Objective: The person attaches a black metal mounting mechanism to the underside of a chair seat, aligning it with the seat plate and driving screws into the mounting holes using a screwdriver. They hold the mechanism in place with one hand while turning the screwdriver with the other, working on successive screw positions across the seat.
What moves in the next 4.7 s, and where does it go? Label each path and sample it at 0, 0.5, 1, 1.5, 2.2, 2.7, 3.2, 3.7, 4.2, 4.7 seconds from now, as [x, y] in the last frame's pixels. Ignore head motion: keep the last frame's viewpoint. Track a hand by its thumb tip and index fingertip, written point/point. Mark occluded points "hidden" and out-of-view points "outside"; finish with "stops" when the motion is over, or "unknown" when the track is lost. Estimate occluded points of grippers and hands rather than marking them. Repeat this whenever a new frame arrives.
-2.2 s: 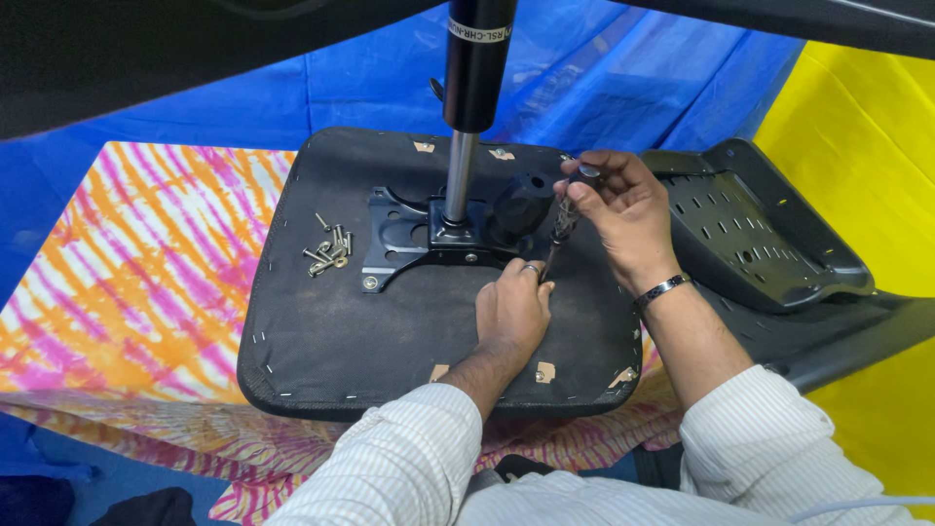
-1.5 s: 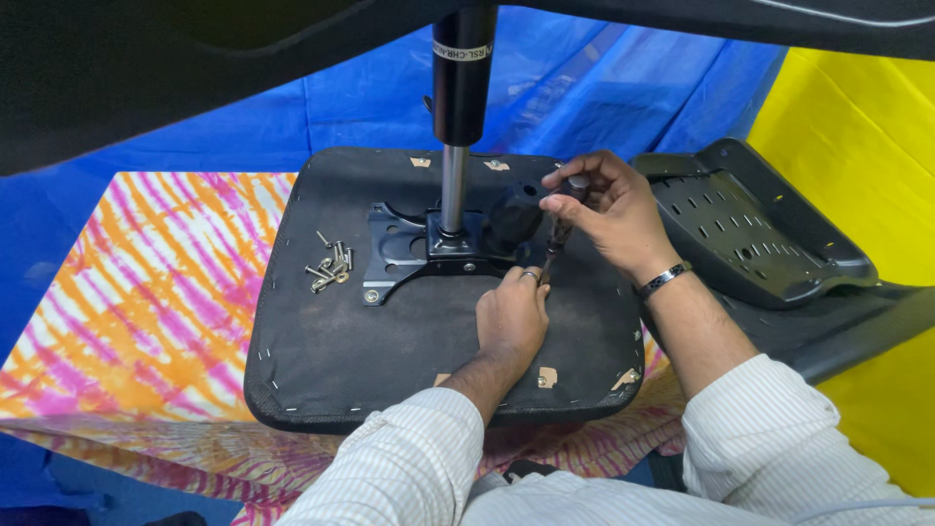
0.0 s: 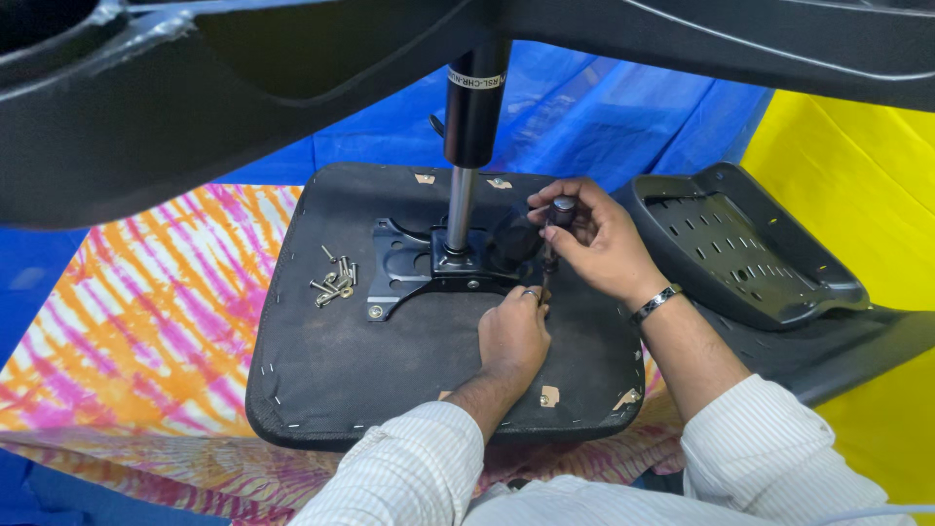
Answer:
screwdriver with dark handle: [554, 245] [557, 243] [558, 248] [569, 254] [568, 246] [571, 251] [571, 241] [579, 237] [606, 243] [587, 238]
left hand: [546, 308]/[541, 300] [546, 305]/[543, 295] [549, 306]/[541, 295] [544, 309]/[543, 300] [541, 310]/[544, 298] [546, 306]/[538, 300] [574, 291]/[544, 260] [574, 238]/[566, 212] [585, 245]/[585, 233] [586, 252]/[574, 217]
right hand: [547, 230]/[547, 197] [560, 227]/[553, 190] [547, 240]/[559, 196] [551, 239]/[558, 202] [548, 220]/[552, 195] [537, 249]/[570, 222] [556, 247]/[579, 209] [588, 229]/[580, 192] [600, 227]/[611, 197] [598, 224]/[589, 197]

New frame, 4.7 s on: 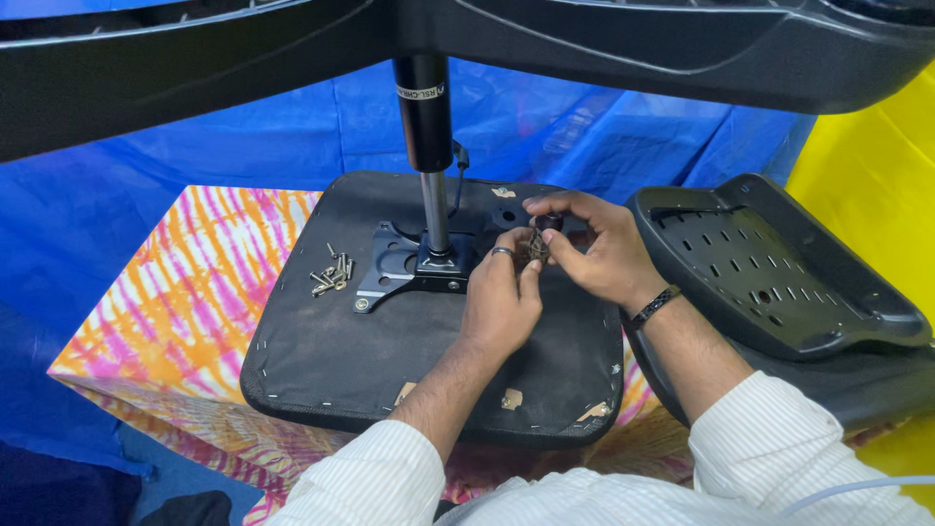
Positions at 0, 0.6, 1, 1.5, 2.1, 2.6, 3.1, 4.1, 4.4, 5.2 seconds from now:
left hand: [539, 261]/[529, 228] [542, 260]/[533, 222] [545, 257]/[523, 227] [535, 269]/[528, 234] [542, 263]/[523, 237] [539, 268]/[521, 235] [535, 266]/[521, 241] [529, 272]/[522, 248] [526, 277]/[524, 251] [533, 265]/[532, 241]
right hand: [541, 233]/[535, 208] [533, 249]/[553, 207] [552, 248]/[543, 205] [531, 245]/[555, 205] [532, 249]/[539, 210] [523, 254]/[533, 221] [523, 260]/[531, 216] [523, 265]/[528, 220] [526, 270]/[520, 222] [530, 263]/[549, 215]

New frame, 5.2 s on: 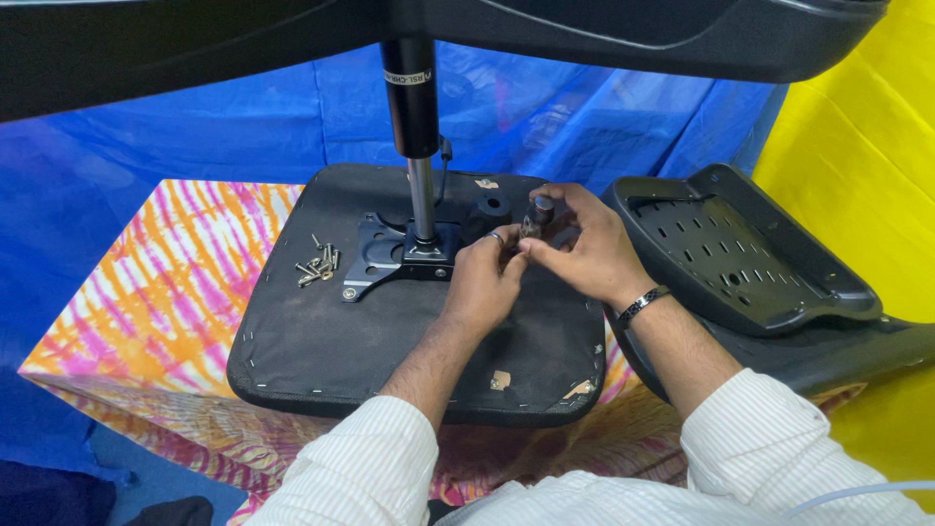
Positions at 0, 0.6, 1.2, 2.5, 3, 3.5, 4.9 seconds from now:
screwdriver with dark handle: [530, 234] [524, 238] [518, 234] [523, 239] [518, 237] [512, 236] [517, 253]
left hand: [528, 252]/[526, 228] [526, 262]/[519, 229] [518, 253]/[518, 222] [532, 251]/[518, 233] [526, 259]/[505, 239] [521, 248]/[505, 223] [524, 270]/[509, 239]
right hand: [526, 250]/[543, 202] [521, 237]/[536, 195] [522, 233]/[538, 193] [521, 236]/[520, 202] [513, 234]/[518, 193] [508, 238]/[510, 197] [505, 259]/[512, 226]

